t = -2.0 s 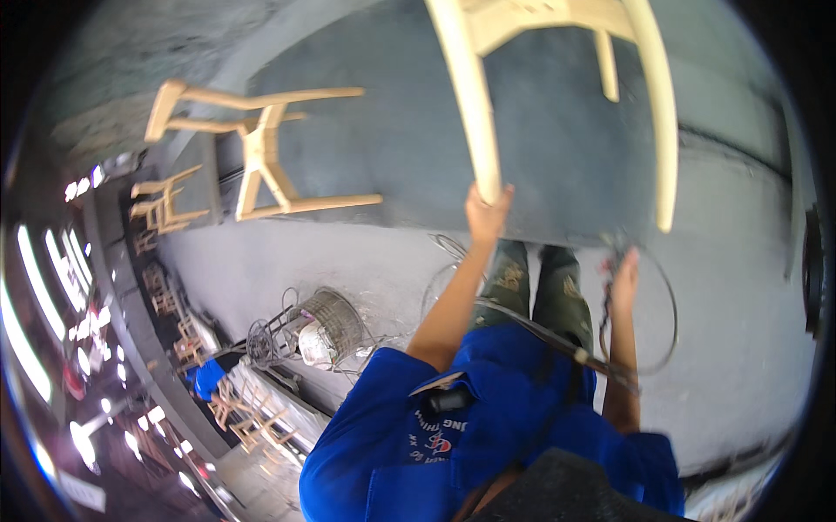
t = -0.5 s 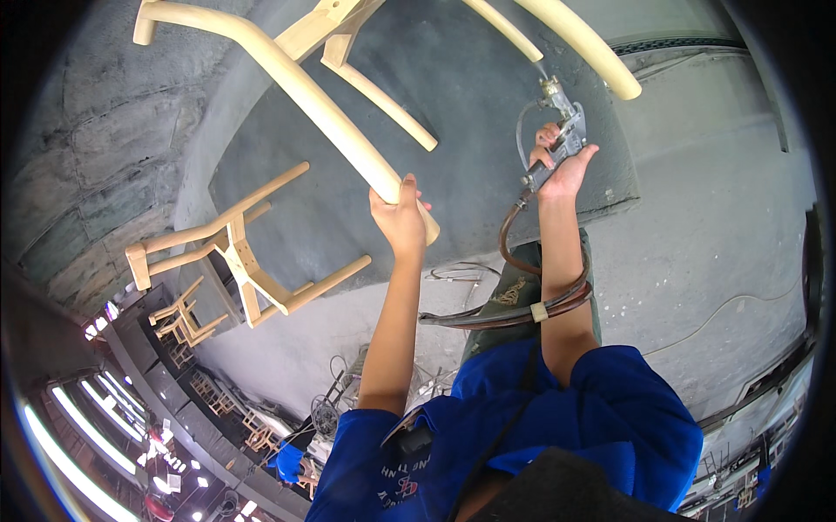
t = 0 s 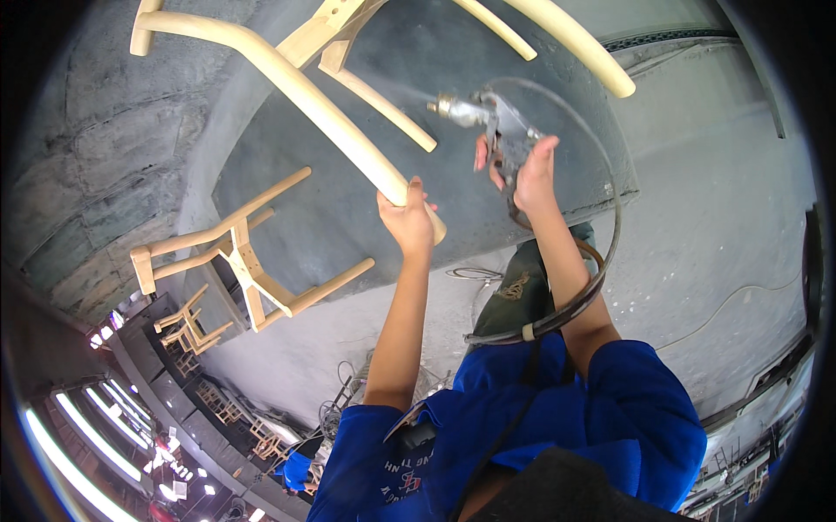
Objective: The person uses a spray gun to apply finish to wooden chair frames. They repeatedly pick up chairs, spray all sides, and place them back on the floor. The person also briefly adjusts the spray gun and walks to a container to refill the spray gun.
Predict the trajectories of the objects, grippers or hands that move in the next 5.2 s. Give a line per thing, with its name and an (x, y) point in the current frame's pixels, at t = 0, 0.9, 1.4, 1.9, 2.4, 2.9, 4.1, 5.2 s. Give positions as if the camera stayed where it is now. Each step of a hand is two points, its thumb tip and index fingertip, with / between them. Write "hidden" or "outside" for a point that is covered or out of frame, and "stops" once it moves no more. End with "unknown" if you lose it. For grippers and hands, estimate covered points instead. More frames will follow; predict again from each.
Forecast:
light wooden chair frame: (333, 20) (294, 52) (302, 95) (343, 94) (340, 124) (383, 104) (479, 85) (491, 151)
metal spray gun: (503, 128) (537, 153) (540, 277) hidden (117, 466) hidden (746, 333) (694, 326)
grey and brown spray hoses: (528, 333) (534, 388) (529, 463) (523, 490) outside (638, 444) (647, 423) (638, 432)
left hand: (415, 178)/(404, 180) (433, 188)/(422, 190) (474, 210)/(457, 211) (503, 227)/(474, 216) (507, 228)/(481, 217) (514, 235)/(487, 224) (471, 169)/(461, 174) (489, 392)/(497, 399)
right hand: (559, 133)/(487, 124) (594, 197)/(530, 130) (598, 392)/(563, 202) unknown

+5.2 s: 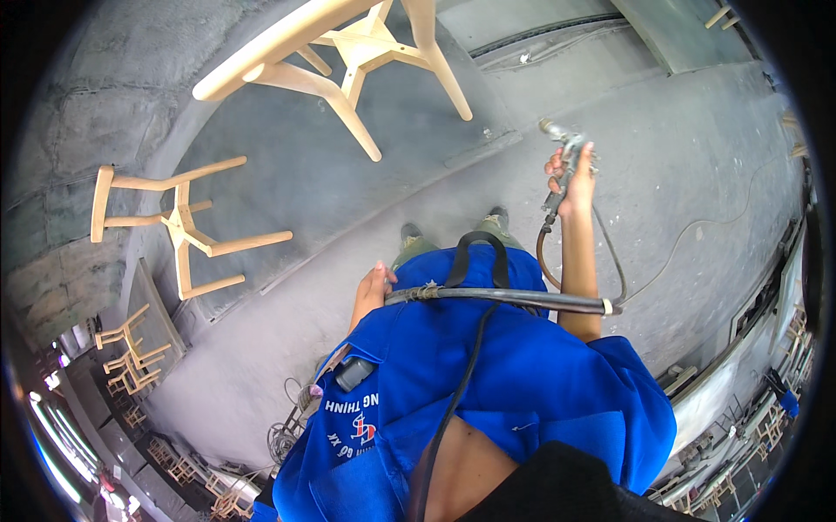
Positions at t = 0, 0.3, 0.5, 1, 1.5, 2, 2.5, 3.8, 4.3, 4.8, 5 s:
metal spray gun: (571, 151) (564, 158) (512, 159) (443, 178) (447, 159) (290, 81) (680, 121) (569, 115) (548, 89) (543, 143) (534, 141)
grey and brown spray hoses: (575, 303) (515, 332) (503, 327) (475, 303) (452, 337) (354, 399) (476, 377) (573, 271) (557, 253) (541, 259) (543, 290)
left hand: (377, 265)/(392, 286) (348, 256)/(361, 276) (330, 257)/(344, 276) (314, 283)/(327, 301) (322, 269)/(337, 285) (352, 234)/(368, 249) (230, 114)/(229, 94) (417, 177)/(408, 166) (400, 265)/(411, 286) (381, 306)/(393, 321) (367, 273)/(380, 291)
right hand: (593, 146)/(562, 154) (596, 175)/(548, 164) (534, 150)/(503, 158) (458, 168)/(439, 183) (478, 160)/(434, 169) (260, 115)/(328, 107) (682, 129)/(649, 123) (571, 149)/(578, 104) (569, 77)/(539, 96) (544, 133)/(534, 151) (548, 133)/(526, 148)

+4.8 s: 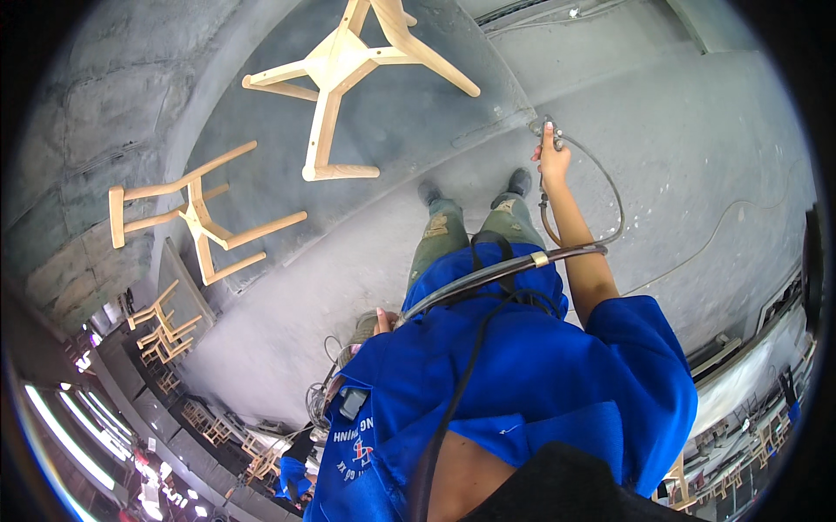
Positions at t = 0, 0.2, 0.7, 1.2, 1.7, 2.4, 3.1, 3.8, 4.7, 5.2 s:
light wooden chair frame: (338, 60) (338, 60) (338, 60) (338, 60) (338, 60) (338, 60) (338, 60) (338, 60) (340, 62) (324, 111)
metal spray gun: (547, 133) (532, 138) (454, 194) (419, 216) (432, 191) (382, 123) (520, 81) (501, 37) (551, 171) (554, 154)
grey and brown spray hoses: (538, 260) (531, 298) (431, 342) (421, 343) (447, 288) (417, 232) (472, 252) (501, 234) (500, 303) (491, 257)
left hand: (380, 298)/(393, 310) (363, 272)/(378, 286) (324, 260)/(341, 278) (329, 259)/(344, 277) (338, 266)/(352, 284) (338, 264)/(349, 282) (372, 244)/(382, 265) (378, 228)/(391, 246) (342, 158)/(341, 155) (382, 171)/(383, 172)
right hand: (548, 123)/(539, 141) (547, 131)/(524, 144) (481, 193)/(448, 192) (435, 212)/(406, 220) (438, 182)/(429, 196) (406, 113)/(373, 125) (550, 87)/(508, 74) (535, 31)/(490, 27) (581, 171)/(545, 164) (580, 150)/(550, 143)

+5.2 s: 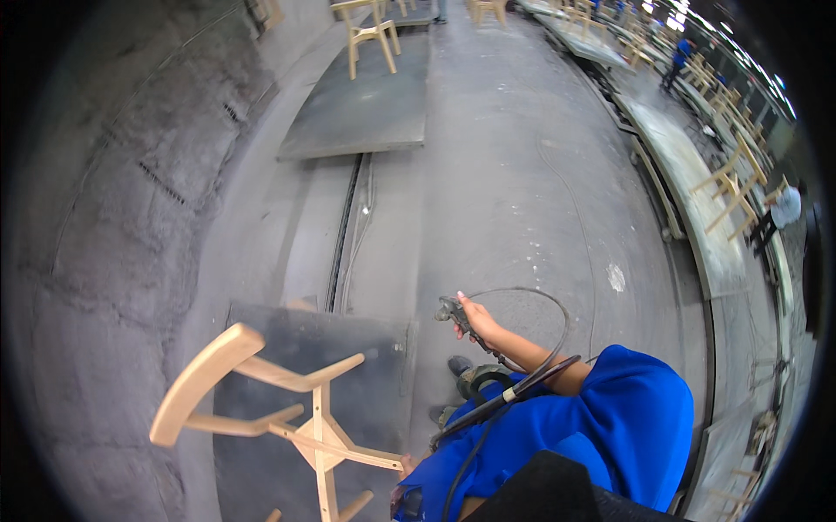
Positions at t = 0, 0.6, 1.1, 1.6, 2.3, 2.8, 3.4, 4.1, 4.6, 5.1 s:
light wooden chair frame: (321, 442) (320, 419) (320, 419) (320, 419) (324, 419) (312, 420) (259, 413) (278, 452) (285, 450) (285, 456)
metal spray gun: (457, 313) (437, 307) (295, 414) (199, 470) (361, 344) (386, 326) (398, 315) (344, 428) (319, 438) (303, 438)
grey and brown spray hoses: (509, 394) (521, 388) (459, 494) outside (489, 479) (491, 398) (482, 371) (429, 464) (408, 486) (402, 481)
left hand: (398, 444)/(400, 445) (389, 410)/(387, 406) (439, 506)/(438, 502) (396, 517)/(397, 512) (392, 470)/(388, 472) (378, 478)/(377, 479) (284, 479)/(268, 487) (237, 456)/(225, 457) (234, 455)/(224, 455) (232, 450)/(222, 452)
right hand: (462, 293)/(449, 312) (448, 290)/(429, 294) (307, 414)/(276, 393) (177, 473)/(198, 464) (382, 324)/(337, 340) (389, 299)/(382, 329) (399, 292)/(396, 318) (350, 431)/(335, 427) (327, 436)/(311, 436) (313, 444)/(292, 441)

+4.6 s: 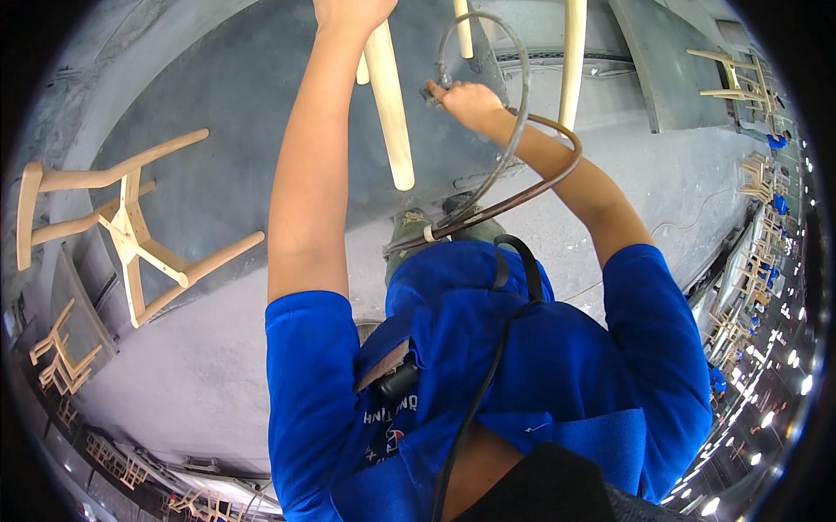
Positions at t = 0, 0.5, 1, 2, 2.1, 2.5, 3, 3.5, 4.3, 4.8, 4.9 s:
light wooden chair frame: (381, 52) (369, 56) (357, 54) outside (464, 6) (464, 4) (457, 6) (460, 9) (485, 45) (478, 95) (469, 89)
metal spray gun: (435, 91) (460, 75) (455, 105) (270, 69) (265, 91) outside outside outside (648, 150) (643, 121) (646, 113)
grey and brown spray hoses: (430, 234) (481, 236) (484, 225) (455, 197) (453, 194) (503, 178) (590, 200) (619, 202) (620, 244) (631, 219) (633, 218)
left hand: outside outside outside (448, 69)/(432, 29) (448, 74)/(436, 33) (452, 74)/(444, 38) (437, 74)/(436, 37) (431, 94)/(427, 61) (428, 165)/(401, 158) (453, 229)/(433, 225) (444, 220)/(425, 216)
right hand: (449, 102)/(431, 80) (454, 90)/(447, 60) (450, 114)/(438, 88) (238, 75)/(284, 60) (238, 93)/(280, 81) outside outside outside (667, 146)/(643, 136) (656, 117)/(633, 121) (666, 109)/(634, 110)

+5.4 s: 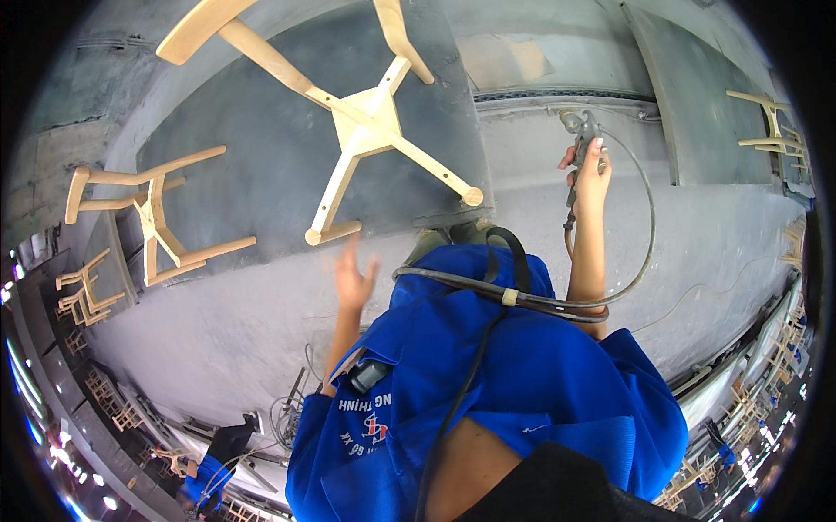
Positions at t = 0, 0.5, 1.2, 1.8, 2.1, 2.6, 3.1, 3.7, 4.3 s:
metal spray gun: (585, 136) (583, 132) (599, 142) (476, 86) (468, 130) (543, 229) (557, 321) (512, 373) (518, 418)
grey and brown spray hoses: (509, 296) (566, 296) (600, 296) (570, 254) (549, 273) (475, 361) (455, 411) (428, 444) (403, 433)
left hand: (374, 259)/(355, 238) (415, 278)/(406, 283) (467, 291)/(437, 284) (454, 323)/(426, 322) (423, 319)/(404, 318) (352, 310)/(338, 301) (362, 314)/(352, 301) (345, 366)/(348, 361) (324, 352)/(328, 342)
right hand: (596, 136)/(575, 146) (587, 125)/(575, 140) (599, 135)/(589, 141) (483, 76)/(461, 95) (472, 121)/(460, 138) (578, 236)/(535, 223) (584, 343)/(557, 309) (532, 399)/(512, 358) (516, 420)/(516, 402)

